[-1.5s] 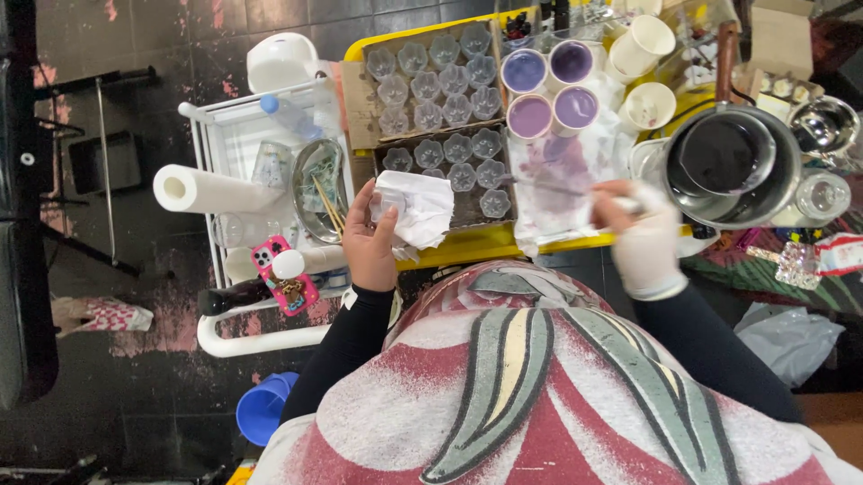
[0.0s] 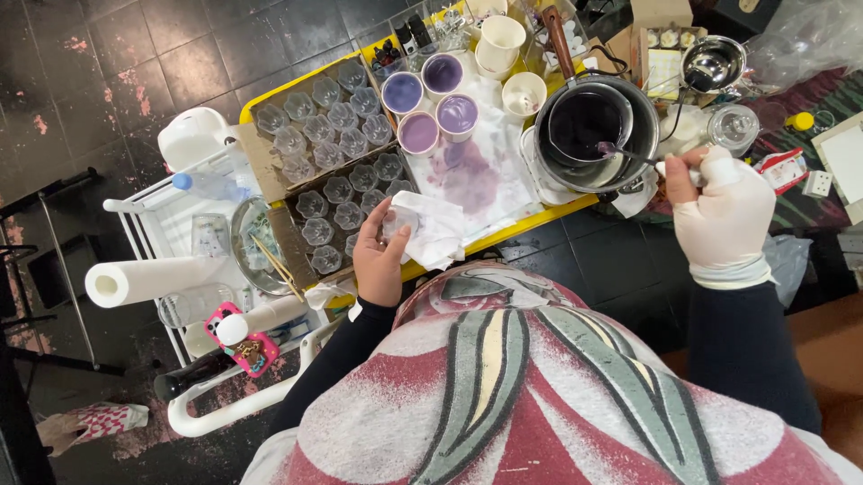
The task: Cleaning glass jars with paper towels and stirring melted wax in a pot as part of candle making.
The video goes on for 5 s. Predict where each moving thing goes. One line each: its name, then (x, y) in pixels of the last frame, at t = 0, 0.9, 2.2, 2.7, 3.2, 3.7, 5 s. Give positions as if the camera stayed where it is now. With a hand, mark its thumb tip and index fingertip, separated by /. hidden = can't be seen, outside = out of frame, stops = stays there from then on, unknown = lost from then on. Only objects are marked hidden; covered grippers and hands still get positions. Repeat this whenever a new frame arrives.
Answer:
white paper towel: (431, 229) (433, 228) (430, 231) (476, 247) (471, 259) (486, 229) (496, 238)
long metal spoon with white handle: (650, 162) (647, 174) (626, 139) stops
small faceted glass jar: (402, 224) (402, 223) (401, 226) (436, 238) (450, 253) (407, 231) (383, 226)
left hand: (406, 231)/(389, 201) (404, 228)/(389, 200) (407, 231)/(390, 202) (444, 258)/(436, 205) (464, 271)/(458, 231) (423, 249)/(396, 216) (419, 231)/(389, 205)
right hand: (672, 168)/(690, 177) (682, 168)/(684, 186) (672, 146)/(692, 125) (553, 227)/(545, 196) (472, 217)/(441, 228) (477, 214)/(471, 216) (509, 228)/(493, 214)

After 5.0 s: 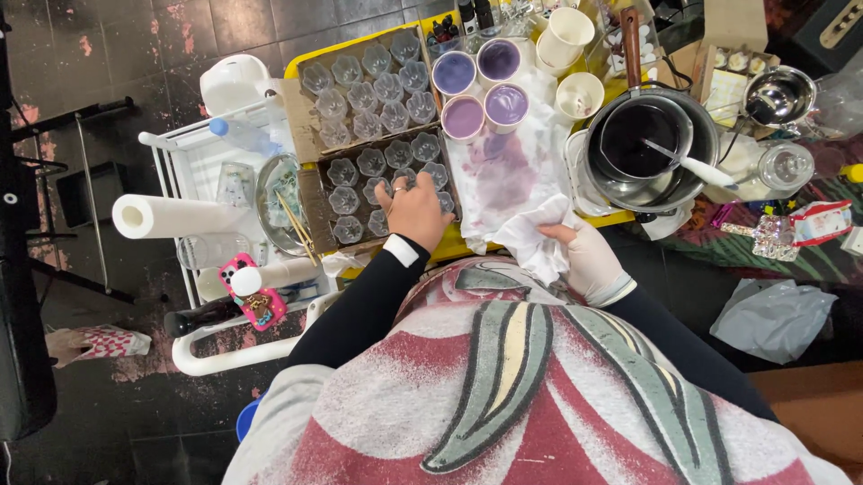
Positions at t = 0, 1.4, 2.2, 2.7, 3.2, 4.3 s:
white paper towel: (530, 236) (466, 236) (502, 201) (458, 228) (500, 228) (502, 243)
small faceted glass jar: (444, 202) (444, 259) (450, 239) (435, 240) (456, 222) (483, 226)
left hand: (450, 218)/(426, 186) (477, 275)/(440, 240) (467, 251)/(428, 222) (446, 231)/(431, 213) (439, 221)/(421, 208) (474, 244)/(442, 207)
right hand: (545, 228)/(530, 212) (478, 205)/(437, 225) (515, 181)/(494, 201) (466, 259)/(448, 233) (514, 246)/(490, 235) (697, 189)/(730, 169)

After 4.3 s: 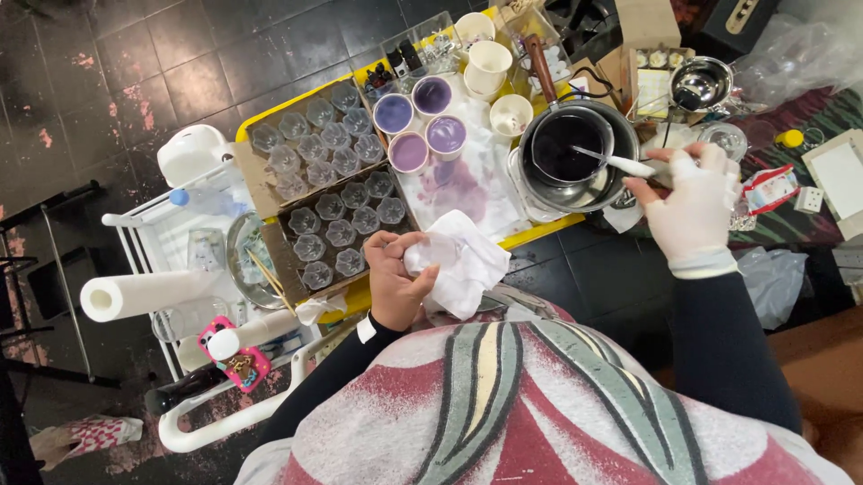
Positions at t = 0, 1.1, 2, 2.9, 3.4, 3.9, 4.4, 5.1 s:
long metal spoon with white handle: (612, 160) (631, 165) (661, 163) (596, 191) (598, 204) (626, 205) (608, 202) (629, 182)
right hand: (628, 185)/(653, 162) (665, 152)/(653, 157) (707, 156)/(699, 154) (602, 222)/(599, 207) (614, 241)/(607, 230) (654, 226)/(647, 221) (631, 229)/(624, 219) (694, 179)/(673, 184)

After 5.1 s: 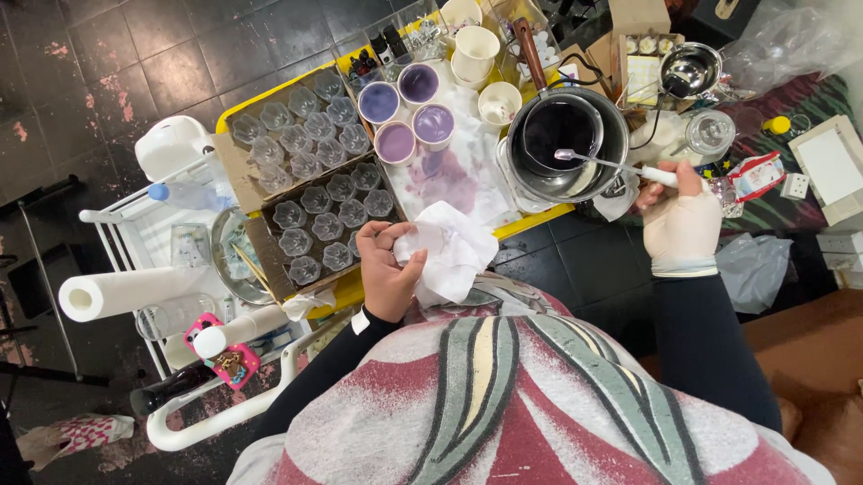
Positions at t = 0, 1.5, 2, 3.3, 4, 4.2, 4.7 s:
long metal spoon with white handle: (623, 167) (641, 174) (616, 192) (614, 207) (617, 203) (616, 209) (610, 200)
right hand: (689, 163)/(668, 168) (672, 183)/(681, 173) (619, 219)/(621, 215) (623, 245)/(613, 236) (620, 239)/(620, 236) (629, 247)/(614, 239) (617, 234)/(622, 232)

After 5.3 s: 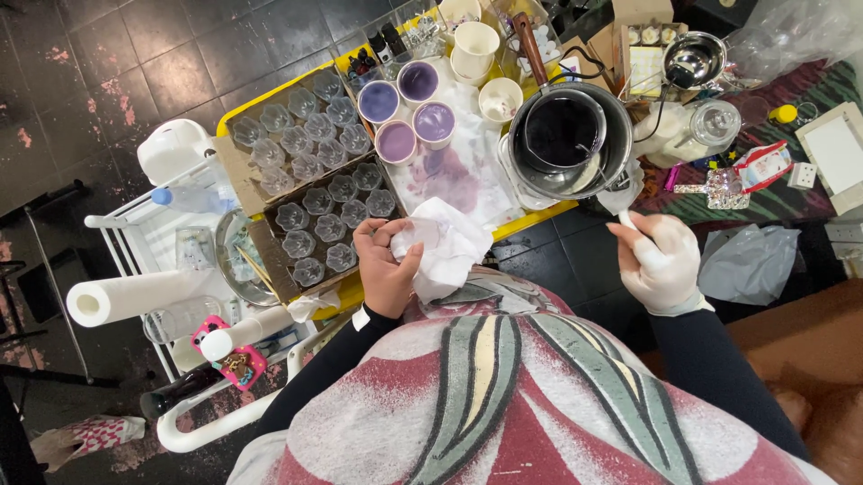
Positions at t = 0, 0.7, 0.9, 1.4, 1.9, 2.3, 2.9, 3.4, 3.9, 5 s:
long metal spoon with white handle: (615, 198) (613, 192) (610, 194) (611, 196) (617, 197) (606, 198) (605, 204) (615, 199) (595, 224) (703, 128)
right hand: (621, 234)/(619, 227) (615, 225)/(615, 217) (614, 228)/(613, 219) (620, 230)/(619, 226) (623, 231)/(619, 228) (616, 233)/(615, 231) (614, 237)/(615, 237) (619, 231)/(627, 234) (603, 264)/(606, 264) (740, 141)/(782, 132)

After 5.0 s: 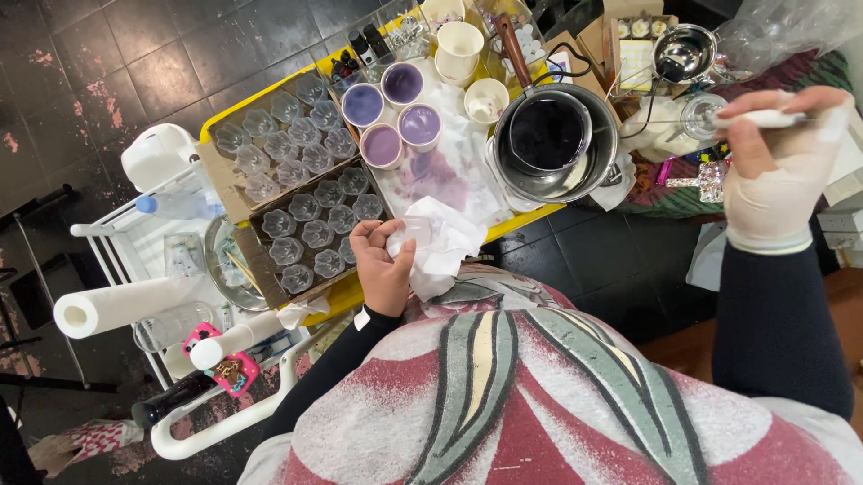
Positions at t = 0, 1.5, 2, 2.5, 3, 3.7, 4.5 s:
long metal spoon with white handle: (701, 121) (644, 129) (618, 145) (636, 145) (679, 133) (645, 137) (666, 140)
right hand: (739, 133)/(781, 124) (658, 123)/(678, 121) (619, 167)/(632, 155) (657, 153)/(671, 148) (733, 108)/(745, 106) (654, 140)/(662, 137) (695, 121)/(700, 117)

